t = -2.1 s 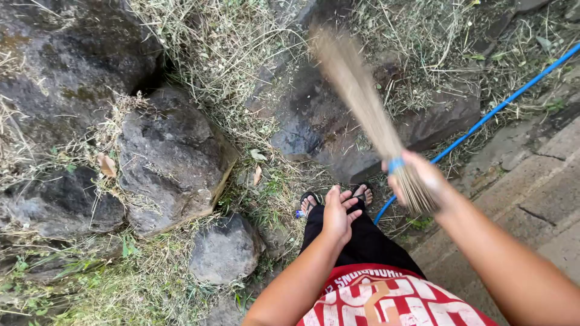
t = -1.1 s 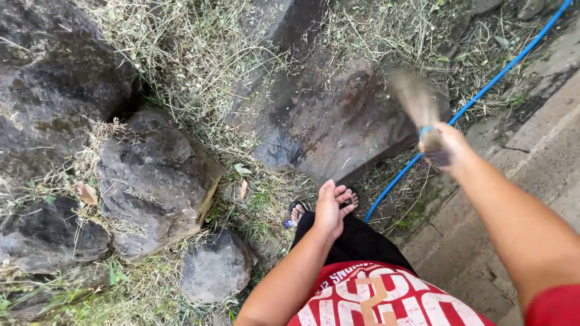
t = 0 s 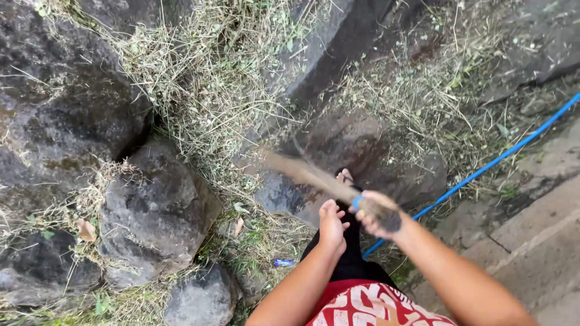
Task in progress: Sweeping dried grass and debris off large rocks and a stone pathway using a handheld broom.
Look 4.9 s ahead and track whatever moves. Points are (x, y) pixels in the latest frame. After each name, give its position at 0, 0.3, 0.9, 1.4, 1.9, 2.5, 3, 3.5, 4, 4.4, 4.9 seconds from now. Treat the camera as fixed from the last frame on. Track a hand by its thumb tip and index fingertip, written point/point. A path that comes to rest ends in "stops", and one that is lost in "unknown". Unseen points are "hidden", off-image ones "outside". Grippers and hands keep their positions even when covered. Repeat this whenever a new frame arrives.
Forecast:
straw hand broom with blue band: (326, 184) (427, 83) (240, 185) (313, 87) (307, 83) (332, 142) (235, 123) (255, 13) (229, 45) (197, 96) (236, 74)
left hand: (331, 203)/(334, 201) (343, 181)/(347, 182) (293, 216)/(271, 213) (327, 200)/(303, 168) (331, 134)/(310, 119) (374, 171)/(360, 159) (297, 149)/(266, 150) (259, 136)/(247, 102) (224, 135)/(221, 119) (210, 130)/(200, 128) (255, 107)/(246, 98)
right hand: (367, 193)/(356, 209) (440, 105)/(422, 112) (352, 223)/(346, 209) (356, 199)/(350, 192) (355, 132)/(350, 133) (373, 167)/(366, 172) (287, 143)/(287, 153) (266, 115)/(255, 121) (240, 125)/(228, 134) (219, 125)/(215, 139) (256, 108)/(255, 119)

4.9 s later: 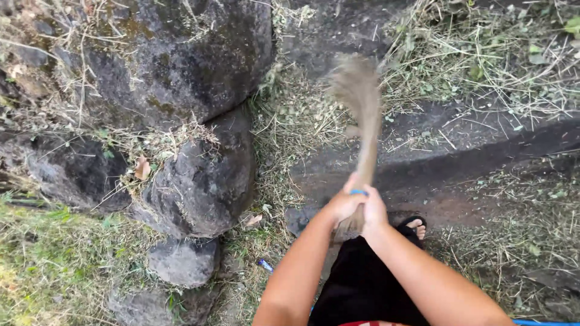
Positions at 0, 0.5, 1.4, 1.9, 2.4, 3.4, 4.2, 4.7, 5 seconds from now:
straw hand broom with blue band: (366, 145) (385, 157) (533, 117) (409, 225) (419, 173) outside outside (570, 191) outside
left hand: (366, 198)/(358, 171) (412, 213)/(391, 187) (482, 177)/(479, 143) (443, 272)/(416, 245) (451, 263)/(421, 226) (579, 177)/(567, 142) (515, 287)/(512, 266) (519, 249)/(508, 224) (509, 257)/(498, 234)
right hand: (360, 187)/(349, 190) (399, 196)/(382, 198) (487, 162)/(465, 155) (416, 257)/(405, 264) (426, 235)/(411, 235) outside outside/(576, 296) outside/(560, 235) outside

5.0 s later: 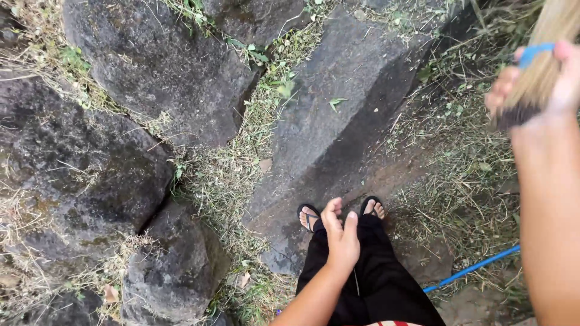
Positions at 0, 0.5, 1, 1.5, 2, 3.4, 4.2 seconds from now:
straw hand broom with blue band: (546, 45) (436, 31) (305, 178) (367, 179) (456, 171) (428, 239) (516, 180)
left hand: (353, 215)/(338, 200) (359, 191)/(344, 176) (316, 201)/(301, 189) (355, 206)/(342, 190) (375, 212)/(361, 195) (415, 194)/(417, 181) (414, 160)/(411, 154)
right hand: (559, 41)/(516, 55) (441, 37)/(416, 52) (342, 189)/(333, 209) (426, 239)/(398, 245) (488, 260)/(455, 259) (427, 245)/(417, 233) (490, 191)/(475, 180)

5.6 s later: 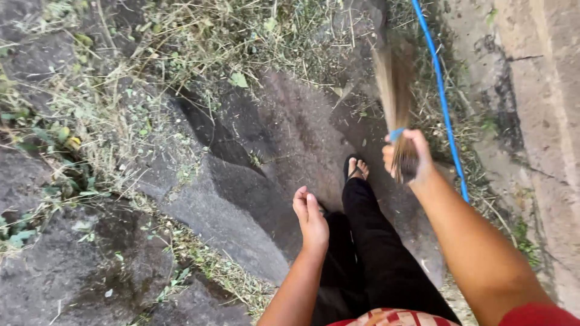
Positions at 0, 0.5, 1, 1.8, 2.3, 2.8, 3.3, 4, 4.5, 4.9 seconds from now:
straw hand broom with blue band: (396, 104) (371, 135) (341, 90) (298, 8) outside outside (176, 6) outside (107, 5) (185, 123)
left hand: (310, 197)/(306, 189) (309, 172)/(305, 164) (278, 136)/(282, 130) (223, 71)/(228, 70) (206, 50)/(213, 48) outside outside/(251, 30) outside outside/(144, 8) (241, 49)/(238, 101)
right hand: (407, 131)/(389, 139) (367, 137)/(356, 148) (348, 147)/(332, 153) (294, 29)/(279, 43) outside outside outside outside outside outside

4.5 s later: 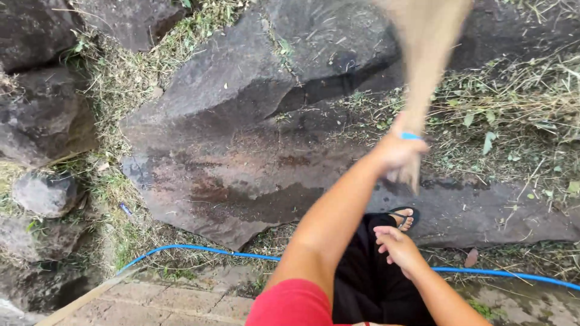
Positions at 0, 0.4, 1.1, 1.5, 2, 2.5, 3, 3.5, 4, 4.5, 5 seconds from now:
straw hand broom with blue band: (421, 86) (298, 115) (329, 182) (486, 178) (461, 208) (430, 234) outside outside outside outside outside
left hand: (426, 147)/(409, 113) (330, 190)/(300, 166) (371, 226)/(341, 214) (471, 293)/(448, 248) (476, 256)/(450, 231) (429, 271)/(428, 260) (574, 277)/(562, 264) outside/(579, 211) outside outside outside
right hand: (379, 236)/(374, 231) (415, 207)/(404, 205) (450, 226)/(433, 231) (487, 246)/(460, 249) (477, 254)/(447, 258) (447, 278)/(432, 288) outside outside outside outside outside

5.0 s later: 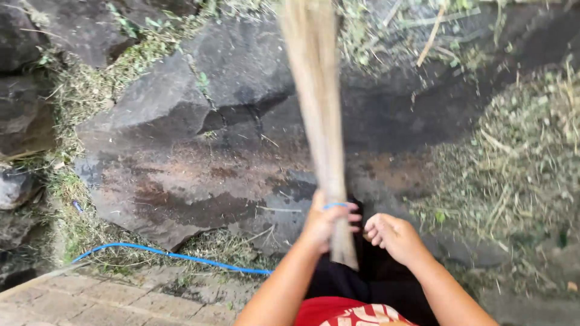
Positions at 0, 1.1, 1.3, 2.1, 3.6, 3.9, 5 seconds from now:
straw hand broom with blue band: (324, 127) outside (442, 39) (466, 72) (389, 65) (419, 141) (362, 216)
left hand: (349, 208)/(337, 186) (354, 57)/(341, 34) (394, 97)/(408, 49) (388, 190)/(389, 132) (395, 155)/(370, 116) (432, 214)/(420, 189) (379, 280)/(361, 251)
right hand: (379, 219)/(373, 229) (350, 154)/(345, 158) (366, 141)/(358, 143) (453, 165)/(446, 163) (455, 174)/(450, 173) (435, 191)/(429, 191) (411, 262)/(405, 256)

